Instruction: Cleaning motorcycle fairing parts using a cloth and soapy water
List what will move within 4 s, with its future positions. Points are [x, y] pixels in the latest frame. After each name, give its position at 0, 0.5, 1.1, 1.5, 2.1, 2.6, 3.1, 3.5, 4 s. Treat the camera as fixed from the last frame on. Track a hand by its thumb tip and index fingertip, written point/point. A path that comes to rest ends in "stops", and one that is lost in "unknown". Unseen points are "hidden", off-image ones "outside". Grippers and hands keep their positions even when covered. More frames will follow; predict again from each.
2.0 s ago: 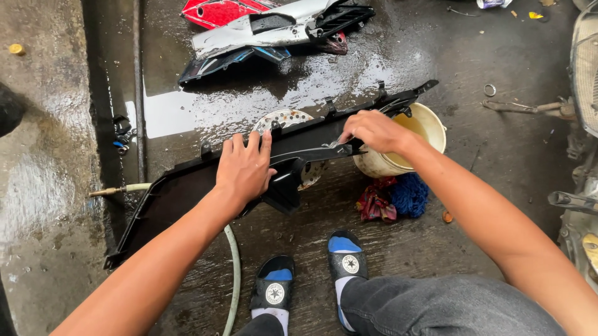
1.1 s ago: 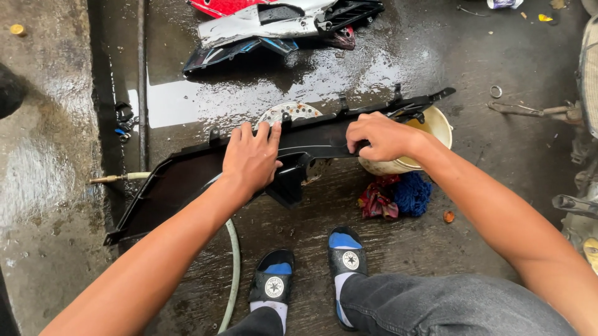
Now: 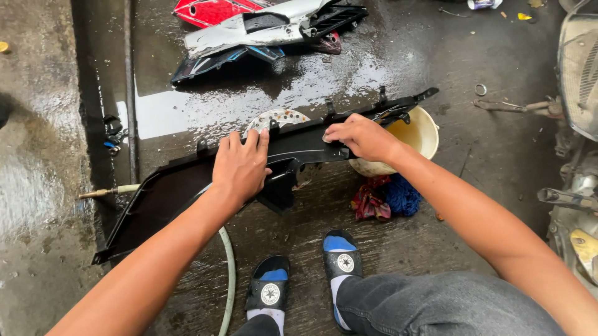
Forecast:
long black fairing panel: [273, 157] [272, 157] [276, 156] [275, 155] [274, 148] [269, 145] [280, 150] stops
small folded scrubbing pad: [327, 138] [337, 122] [348, 116] [358, 119] [351, 123] [331, 122] [333, 133] [341, 128] [325, 134]
right hand: [344, 139]/[330, 141] [351, 127]/[336, 123] [362, 124]/[349, 119] [370, 121]/[358, 120] [364, 124]/[356, 125] [343, 125]/[333, 126] [343, 139]/[334, 137] [357, 134]/[342, 132] [345, 138]/[326, 135]

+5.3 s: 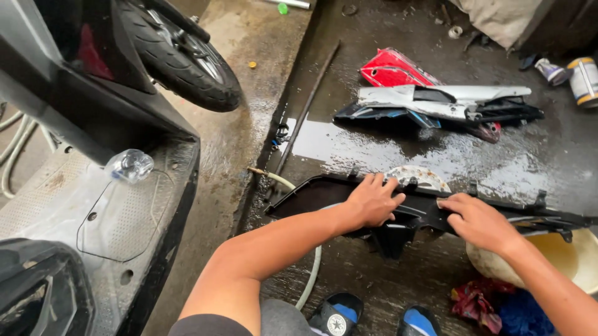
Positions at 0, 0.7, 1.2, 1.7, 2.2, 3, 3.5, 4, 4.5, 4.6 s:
small folded scrubbing pad: [441, 203] [417, 198] [431, 198] [438, 201] [466, 215] [503, 216] [447, 191] [449, 192] [429, 189] [422, 187]
right hand: [455, 216]/[445, 204] [438, 221]/[417, 198] [447, 219]/[432, 201] [454, 217]/[439, 204] [481, 224]/[466, 219] [511, 228]/[503, 215] [448, 202]/[443, 192] [452, 202]/[447, 193] [436, 198]/[426, 191] [429, 197]/[420, 189]

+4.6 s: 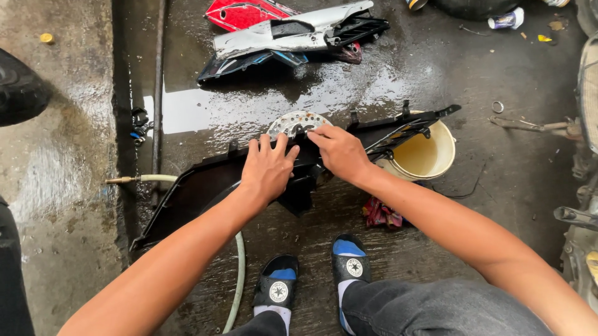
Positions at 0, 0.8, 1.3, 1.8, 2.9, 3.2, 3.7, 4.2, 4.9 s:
long black fairing panel: [297, 155] [299, 157] [300, 156] [297, 157] [292, 161] [291, 161] [293, 167] [293, 169] [251, 173]
small folded scrubbing pad: [310, 133] [319, 132] [317, 132] [330, 148] [335, 141] [370, 134] [405, 124] [398, 123] [388, 123]
left hand: [288, 171]/[292, 146] [289, 171]/[292, 147] [290, 171]/[292, 147] [288, 172]/[290, 148] [285, 175]/[288, 150] [285, 176]/[288, 151] [287, 180]/[289, 156] [285, 181]/[288, 157] [238, 189]/[251, 159]
right hand: [320, 141]/[309, 136] [329, 141]/[317, 136] [327, 142]/[315, 136] [345, 151]/[332, 151] [343, 143]/[336, 143] [382, 135]/[375, 135] [418, 132]/[406, 128] [419, 129]/[407, 123] [402, 129]/[384, 126]

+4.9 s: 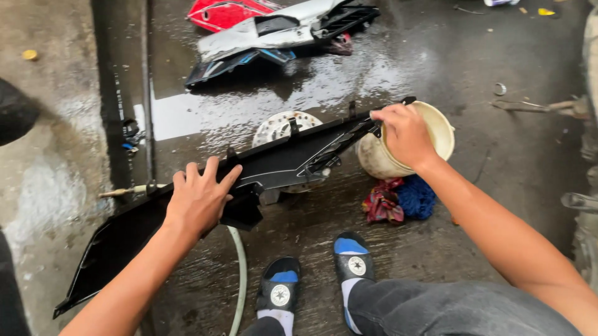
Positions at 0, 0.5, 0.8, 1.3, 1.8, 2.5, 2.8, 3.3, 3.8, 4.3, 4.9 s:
long black fairing panel: [237, 177] [219, 194] [220, 193] [201, 196] [209, 194] [200, 202] stops
small folded scrubbing pad: [374, 115] [338, 122] [346, 116] [329, 127] [328, 128] [333, 133] [328, 135] [352, 129] [373, 118] [372, 121] [418, 145]
left hand: [226, 195]/[236, 164] [220, 215]/[227, 172] [219, 212]/[233, 172] [227, 214]/[229, 172] [273, 196]/[295, 150] [269, 205]/[286, 164] stops
right hand: [388, 120]/[370, 119] [348, 129]/[335, 125] [357, 123]/[341, 119] [340, 134]/[326, 129] [339, 133]/[325, 129] [343, 140]/[330, 136] [343, 142]/[326, 137] [361, 138]/[349, 129] [383, 124]/[370, 119] [380, 130]/[368, 125] [411, 131]/[399, 132]

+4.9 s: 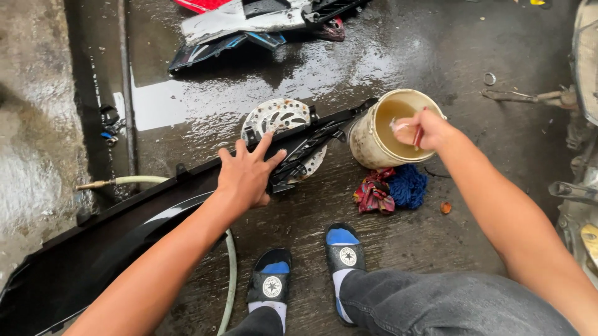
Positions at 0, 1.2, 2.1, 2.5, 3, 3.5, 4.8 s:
long black fairing panel: [196, 191] [199, 193] [200, 193] [200, 195] [198, 195] [200, 193] [207, 200]
small folded scrubbing pad: [418, 136] [321, 118] [331, 114] [324, 118] [342, 113] [337, 129] [320, 137]
right hand: [411, 122]/[399, 122] [332, 127]/[321, 120] [342, 123]/[330, 115] [339, 124]/[323, 120] [356, 118]/[341, 115] [352, 129]/[339, 131] [331, 140]/[321, 133]

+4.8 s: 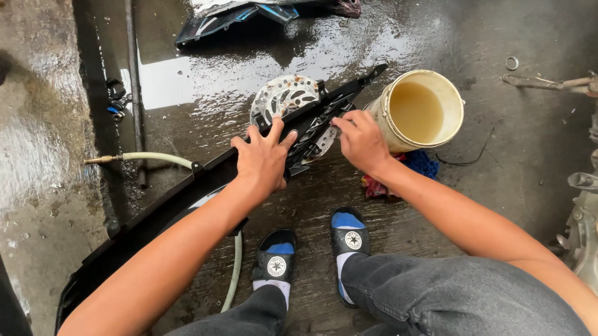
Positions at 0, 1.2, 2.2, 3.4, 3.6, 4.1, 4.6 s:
long black fairing panel: [217, 181] [222, 182] [219, 181] [222, 178] [223, 176] [222, 171] [232, 150]
small folded scrubbing pad: [334, 122] hidden [316, 115] hidden hidden [429, 119] [394, 102]
left hand: [277, 181]/[290, 134] [279, 178]/[291, 132] [280, 180]/[291, 132] [287, 164]/[284, 136] [291, 150]/[285, 134] [282, 176]/[292, 134] [294, 158]/[304, 117]
right hand: [345, 126]/[335, 119] [311, 159]/[302, 159] [334, 113]/[322, 114] [327, 111]/[330, 113] [365, 85]/[365, 89] [418, 111]/[414, 109] [381, 80]/[357, 81]

